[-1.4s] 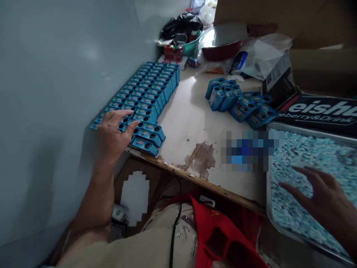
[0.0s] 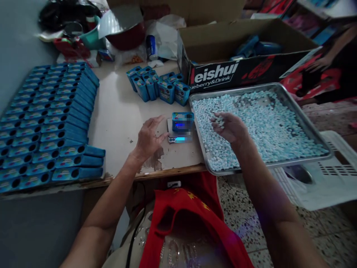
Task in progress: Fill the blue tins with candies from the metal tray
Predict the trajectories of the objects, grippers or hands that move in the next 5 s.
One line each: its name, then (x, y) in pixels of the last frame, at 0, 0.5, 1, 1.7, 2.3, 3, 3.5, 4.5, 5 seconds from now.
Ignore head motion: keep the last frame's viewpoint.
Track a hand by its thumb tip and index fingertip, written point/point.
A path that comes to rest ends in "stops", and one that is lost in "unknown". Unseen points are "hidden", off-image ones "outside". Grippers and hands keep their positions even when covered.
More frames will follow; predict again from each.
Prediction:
handful of blue and white candies: (219, 122) (218, 120) (192, 108) (197, 109) (202, 110) hidden hidden hidden hidden
left hand: (166, 133)/(165, 117) (159, 120)/(156, 112) (160, 121)/(159, 114) (160, 121)/(161, 114) (160, 122)/(160, 115) (170, 117)/(170, 114) (182, 119)/(183, 118) (156, 114)/(155, 112) (188, 129)/(189, 123)
right hand: (216, 113)/(217, 116) (205, 117)/(214, 120) (184, 116)/(188, 115) unknown

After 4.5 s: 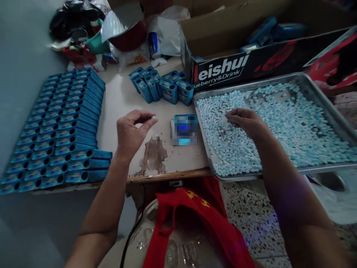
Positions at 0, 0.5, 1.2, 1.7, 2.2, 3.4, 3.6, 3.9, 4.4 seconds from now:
blue candy tin: (185, 124) (192, 126) (96, 151) (95, 148) (94, 144) stops
blue candy tin: (143, 89) (143, 89) (143, 89) (146, 93) (142, 105) (182, 123) stops
handful of blue and white candies: hidden hidden hidden hidden hidden (237, 140) (232, 134) (226, 123) (191, 110)
left hand: (158, 119)/(157, 116) (193, 132)/(194, 125) (100, 142)/(104, 143) (151, 97)/(142, 85) (147, 114)/(142, 93) (152, 126)/(150, 115) (159, 129)/(158, 120) (166, 129)/(165, 121) (160, 127)/(163, 124)
right hand: (221, 118)/(227, 118) (230, 123)/(231, 123) (225, 125)/(226, 124) (224, 123)/(224, 125) (229, 119)/(226, 121) (230, 138)/(233, 137) unknown

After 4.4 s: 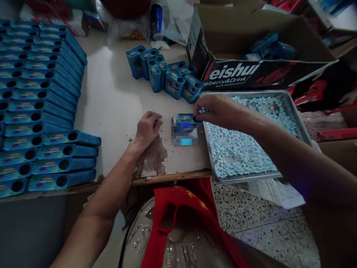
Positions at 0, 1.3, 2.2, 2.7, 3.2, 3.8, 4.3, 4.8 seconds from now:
handful of blue and white candies: hidden hidden hidden hidden hidden hidden (224, 140) (227, 133)
right hand: (196, 117)/(195, 117) (214, 119)/(218, 116) (202, 115)/(195, 117) (202, 101)/(198, 103) (188, 107)/(192, 108) (209, 130)/(205, 112) (222, 142)/(221, 143) (219, 137)/(223, 134)

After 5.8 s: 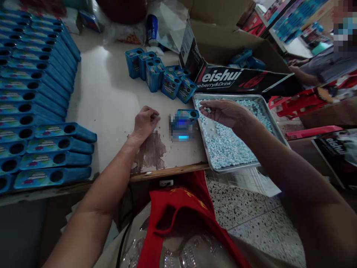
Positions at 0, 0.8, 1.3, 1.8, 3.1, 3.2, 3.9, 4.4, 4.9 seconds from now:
blue candy tin: (186, 118) (186, 118) (186, 118) (186, 118) (188, 115) (180, 116) (73, 124) (75, 121) (78, 118)
blue candy tin: (187, 89) (187, 89) (187, 89) (187, 89) (202, 91) (199, 96) (188, 119) stops
handful of blue and white candies: (206, 109) (202, 110) (196, 107) hidden hidden hidden hidden hidden hidden
left hand: (156, 118)/(159, 116) (156, 118)/(158, 116) (156, 118)/(158, 116) (148, 109)/(149, 110) (189, 119)/(193, 106) (179, 114)/(182, 105) (84, 121)/(74, 116) (122, 122)/(120, 111) (165, 126)/(161, 109)
right hand: (201, 103)/(203, 102) (192, 107)/(197, 108) (188, 106)/(194, 110) (203, 100)/(200, 99) (208, 94)/(210, 95) (204, 97)/(205, 98) (215, 113)/(213, 112) (207, 152)/(202, 137) (220, 128)/(220, 132)

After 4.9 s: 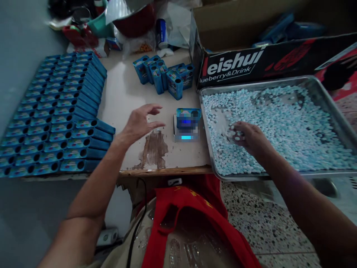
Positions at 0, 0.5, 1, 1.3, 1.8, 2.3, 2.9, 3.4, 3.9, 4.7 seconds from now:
blue candy tin: (188, 118) (221, 104) (231, 111) (231, 110) (183, 113) (186, 118) (186, 118) (186, 117) (185, 117) (207, 106)
handful of blue and white candies: (237, 134) (268, 97) (261, 102) hidden hidden hidden hidden hidden hidden hidden
handful of blue and white candies: hidden hidden hidden hidden hidden (238, 138) (246, 131) (237, 120) hidden hidden
left hand: (166, 126)/(162, 110) (221, 114)/(218, 98) (231, 119)/(230, 107) (230, 119)/(229, 106) (187, 115)/(178, 108) (172, 118)/(166, 109) (170, 118)/(163, 113) (190, 127)/(180, 107) (191, 127)/(182, 112) (200, 110)/(204, 102)
right hand: (231, 126)/(233, 131) (285, 61)/(259, 89) (274, 57)/(243, 75) (270, 66)/(249, 87) (226, 160)/(218, 145) (234, 131)/(237, 134) (252, 120)/(254, 122) (238, 109)/(243, 112) (219, 114)/(222, 114) unknown

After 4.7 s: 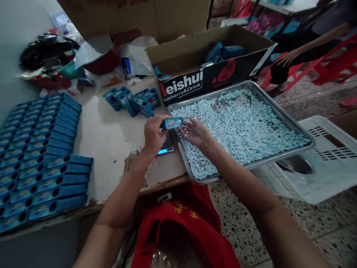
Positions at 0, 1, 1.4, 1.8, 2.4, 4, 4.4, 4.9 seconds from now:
blue candy tin: (172, 124) (159, 137) (159, 137) (159, 137) (159, 137) hidden (79, 159) (72, 162)
blue candy tin: (144, 107) (144, 107) (144, 107) (144, 107) (144, 107) (144, 107) (144, 107) (142, 118)
left hand: (170, 127)/(171, 120) (131, 131)/(131, 133) (136, 133)/(135, 135) (141, 134)/(139, 136) (152, 147)/(144, 133) unknown

